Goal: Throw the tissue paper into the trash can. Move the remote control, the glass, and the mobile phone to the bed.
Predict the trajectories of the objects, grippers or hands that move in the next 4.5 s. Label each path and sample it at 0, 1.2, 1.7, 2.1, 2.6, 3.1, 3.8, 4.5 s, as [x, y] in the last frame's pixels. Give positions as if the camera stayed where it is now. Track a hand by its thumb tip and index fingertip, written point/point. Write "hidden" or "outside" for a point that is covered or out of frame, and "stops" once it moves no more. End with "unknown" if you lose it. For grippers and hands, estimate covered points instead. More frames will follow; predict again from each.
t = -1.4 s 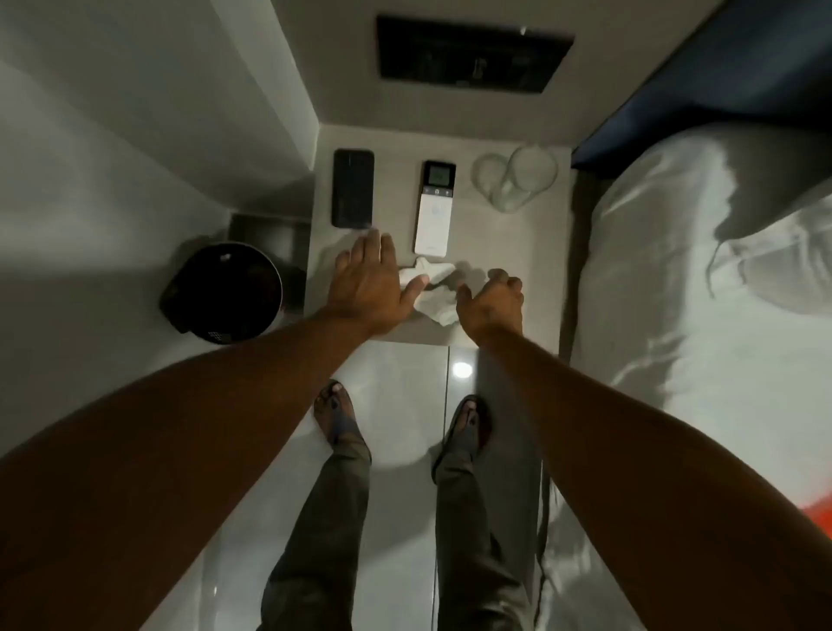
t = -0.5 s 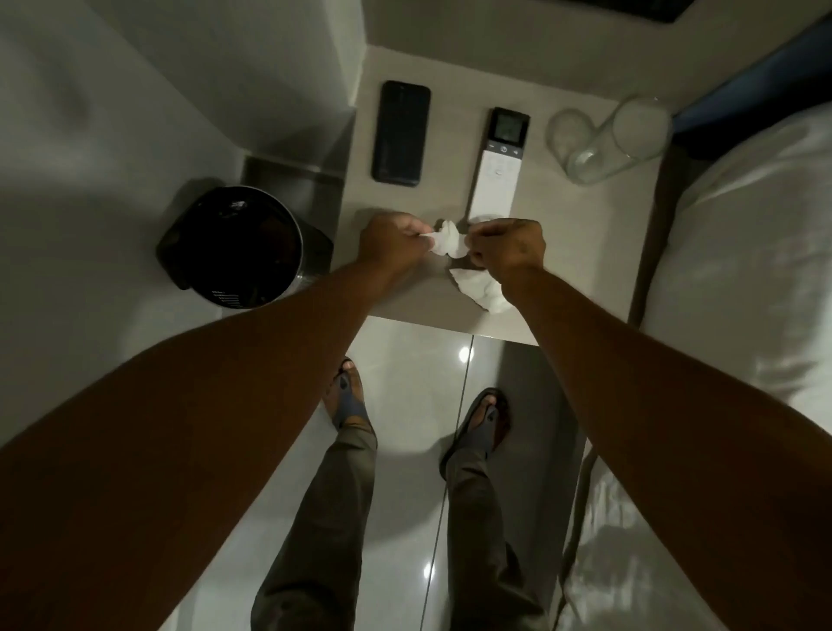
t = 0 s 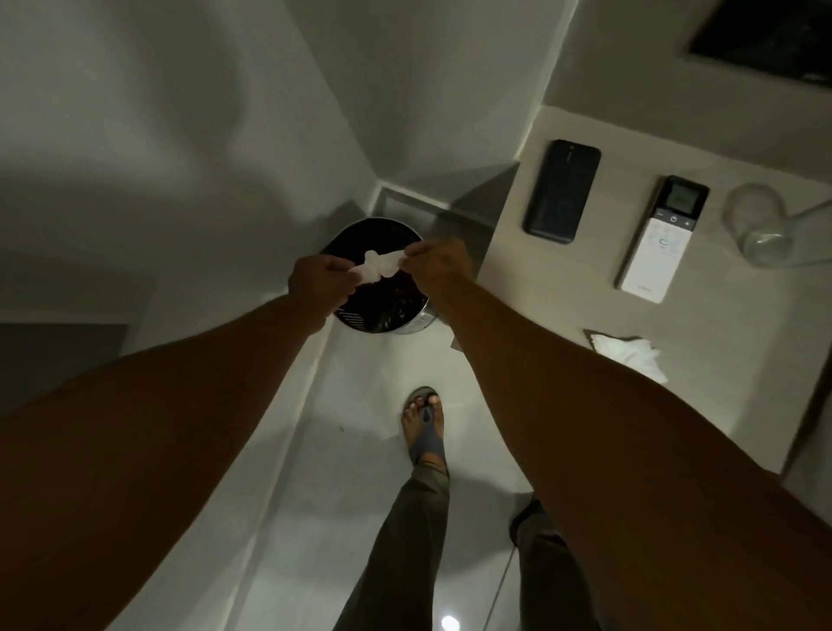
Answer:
larger crumpled white tissue: [630, 355] [528, 320] [388, 269] stops
white and black remote control: [663, 239] [663, 239] [663, 239] [663, 239] [663, 239] [655, 273] outside outside
left hand: [362, 281]/[352, 276] [512, 331]/[506, 322] [376, 302]/[363, 292] [408, 292]/[402, 280] [611, 274]/[607, 263] [622, 312]/[610, 290] outside outside
right hand: [405, 262]/[405, 255] [556, 332]/[563, 317] [412, 278]/[410, 260] [470, 273]/[464, 261] [693, 277]/[690, 269] [659, 319]/[663, 309] outside outside

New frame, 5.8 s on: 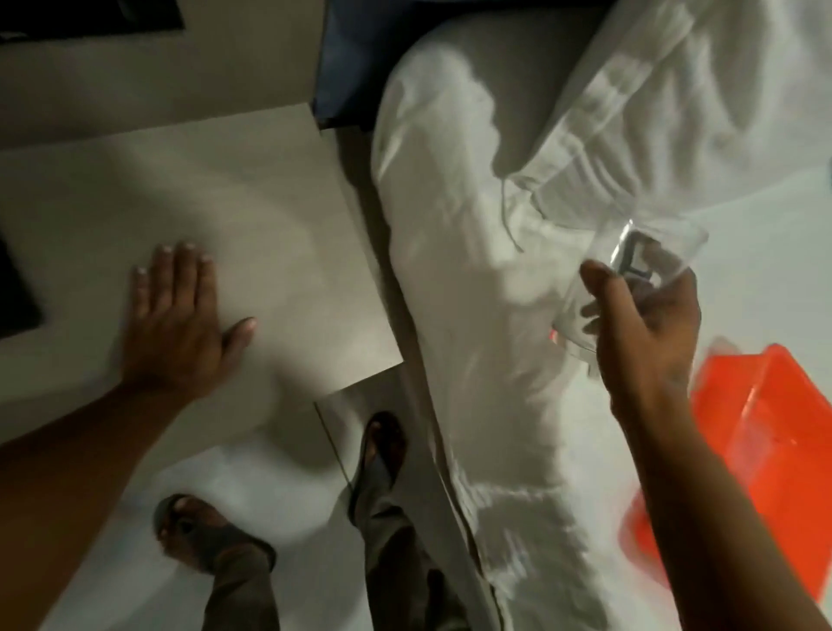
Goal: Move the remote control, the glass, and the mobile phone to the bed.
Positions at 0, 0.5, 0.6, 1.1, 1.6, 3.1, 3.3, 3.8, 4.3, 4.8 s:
clear drinking glass: [629, 280] [703, 300] [696, 300] hidden hidden [701, 310] stops
black mobile phone: [13, 297] [13, 297] [13, 297] [13, 297] outside [582, 298] [582, 291] [588, 279] [587, 299] [587, 299]
folded coral-red rag: hidden [761, 487] [761, 487] [761, 487] [761, 487] [761, 487] [761, 487] [761, 487] [761, 487] [705, 491]
left hand: [249, 319]/[198, 258] [252, 317]/[204, 258] [253, 317]/[204, 257] [249, 318]/[197, 261] [34, 299]/outside [358, 339]/[332, 285] [361, 336]/[333, 283] [359, 334]/[333, 282] [515, 330]/[497, 291] [759, 454]/[764, 421]
right hand: [588, 264]/[627, 255] [679, 287]/[730, 281] [670, 287]/[722, 280] [640, 265]/[677, 271] [28, 271]/[44, 261] [607, 290]/[606, 274] [591, 287]/[619, 254] [571, 285]/[591, 256] [722, 351]/[750, 327] [685, 500]/[710, 511]

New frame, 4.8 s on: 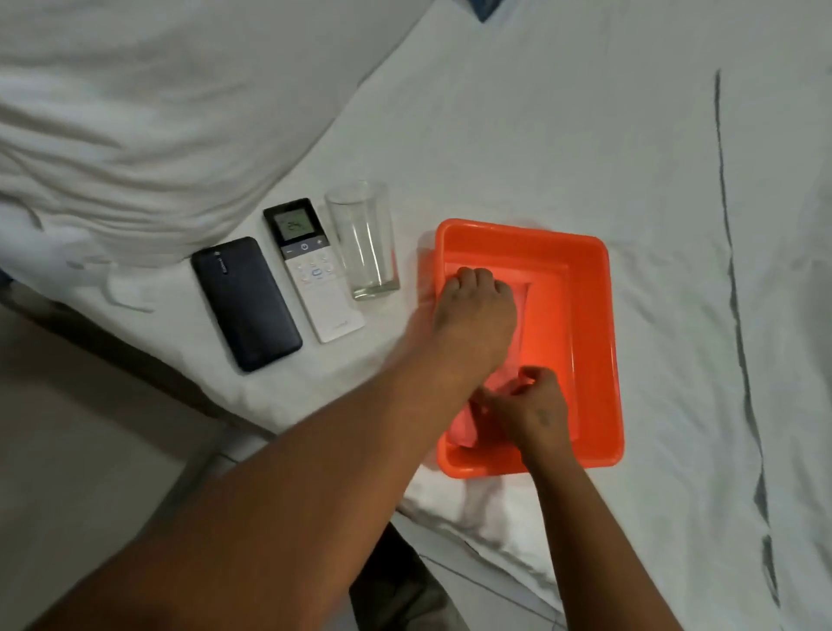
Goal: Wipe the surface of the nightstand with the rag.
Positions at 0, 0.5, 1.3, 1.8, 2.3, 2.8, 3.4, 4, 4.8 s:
folded coral-red rag: [497, 364] [549, 303] [114, 435] [98, 440] [1, 351] [14, 369] outside [94, 487] outside
left hand: [484, 322]/[488, 286] [495, 304]/[499, 286] [59, 429]/[42, 405] [6, 521]/outside outside outside outside outside outside
right hand: [466, 390]/[515, 375] [476, 361]/[487, 360] [130, 455]/[141, 447] [80, 451]/[70, 407] outside outside outside [71, 506]/[52, 460] [5, 390]/outside

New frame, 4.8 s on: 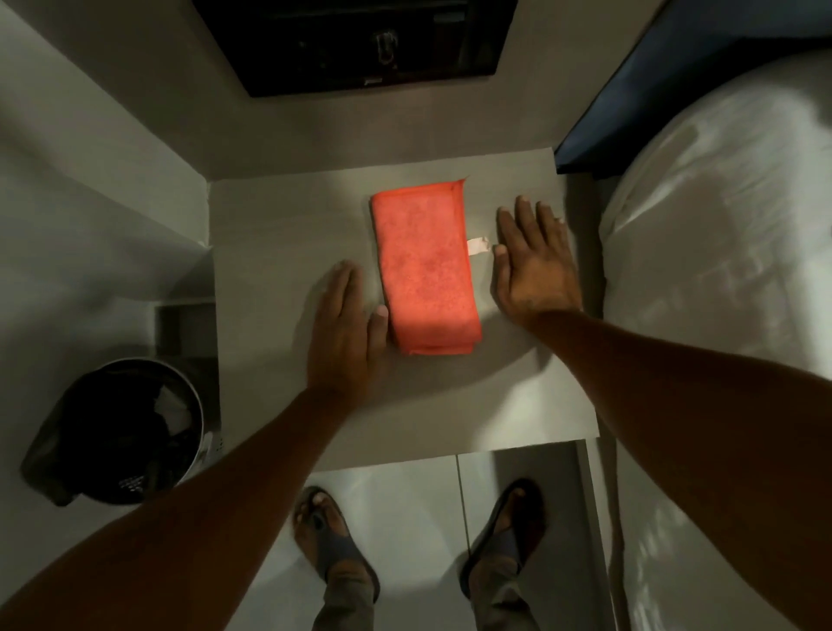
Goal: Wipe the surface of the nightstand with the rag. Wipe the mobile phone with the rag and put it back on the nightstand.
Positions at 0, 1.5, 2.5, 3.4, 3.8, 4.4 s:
black mobile phone: outside outside outside outside outside [609, 371]
folded coral-red rag: [426, 269] [296, 400] [323, 375] [417, 369] stops
left hand: [376, 308]/[352, 272] [334, 377]/[319, 333] [385, 354]/[370, 313] [741, 411]/[699, 326] outside [616, 353]/[611, 341]
right hand: [503, 249]/[510, 213] [504, 245]/[513, 206] [504, 245]/[512, 207] outside/[830, 304] outside [631, 344]/[644, 352]

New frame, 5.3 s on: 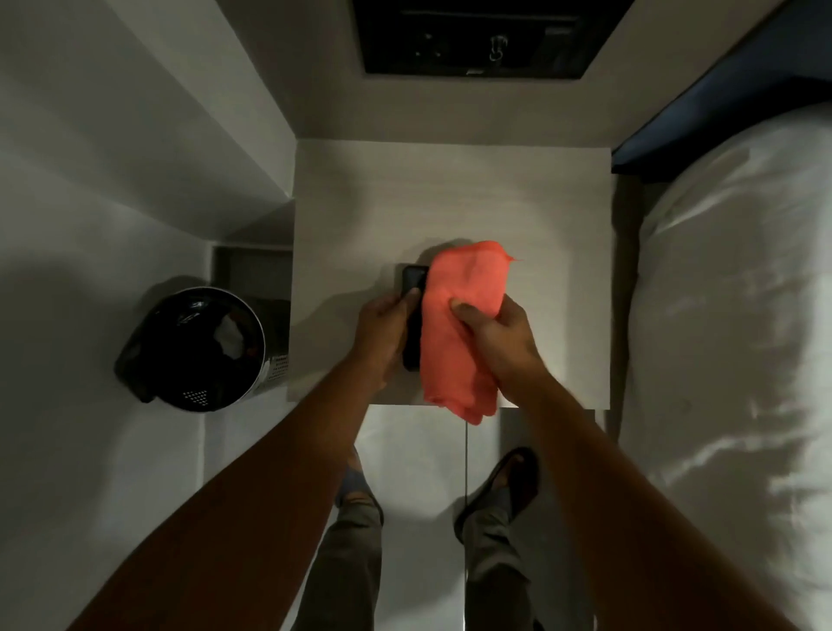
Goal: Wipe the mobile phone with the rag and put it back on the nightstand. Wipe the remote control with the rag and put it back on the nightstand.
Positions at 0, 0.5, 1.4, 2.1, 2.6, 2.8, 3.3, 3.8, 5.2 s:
white and black remote control: outside outside outside outside outside outside outside outside [509, 343]
black mobile phone: [416, 316] [446, 320] [449, 301] [372, 240] [356, 201] [357, 201] [356, 212] stops
folded coral-red rag: [462, 329] [467, 318] [462, 383] [498, 311] [498, 311] [498, 311] [498, 311] [504, 306] [475, 316]
left hand: [425, 288]/[431, 303] [445, 298]/[459, 302] [432, 264]/[439, 294] [401, 243]/[357, 212] [379, 201]/[327, 175] [380, 201]/[324, 175] [523, 326]/[514, 286] [524, 341]/[516, 299] [486, 298]/[518, 301]
right hand: [454, 303]/[474, 289] [469, 269]/[474, 239] [487, 317]/[471, 319] [447, 348]/[480, 307] [442, 344]/[476, 306] [442, 343]/[476, 305] [577, 322]/[575, 287] outside [515, 296]/[517, 280]

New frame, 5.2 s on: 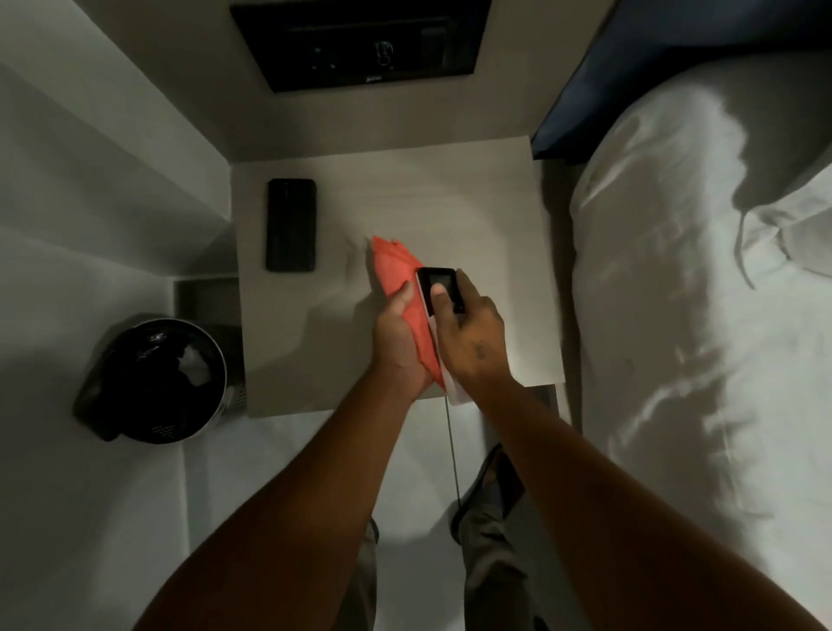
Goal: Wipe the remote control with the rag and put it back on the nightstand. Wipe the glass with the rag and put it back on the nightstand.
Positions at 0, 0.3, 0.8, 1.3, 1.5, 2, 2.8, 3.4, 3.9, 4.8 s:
white and black remote control: [446, 328] [436, 310] [461, 315] [489, 263] [473, 280] [484, 265] [371, 199] [375, 208] [366, 208] [366, 208]
folded coral-red rag: [408, 306] [401, 296] [470, 259] [511, 272] [501, 237] [427, 321] [426, 337] [425, 337] [439, 340] [446, 337]
left hand: [419, 289]/[451, 287] [411, 268]/[444, 274] [464, 273]/[461, 240] [489, 306]/[482, 272] [473, 268]/[471, 241] [407, 307]/[400, 311] [419, 315]/[410, 315] [417, 313]/[407, 314] [421, 319]/[400, 319] [428, 320]/[406, 322]
right hand: [445, 282]/[451, 268] [445, 264]/[444, 257] [472, 266]/[438, 269] [491, 256]/[473, 265] [476, 252]/[461, 256] [497, 238]/[464, 253] [370, 193]/[372, 194] [382, 194]/[392, 197] [498, 237]/[499, 231] outside

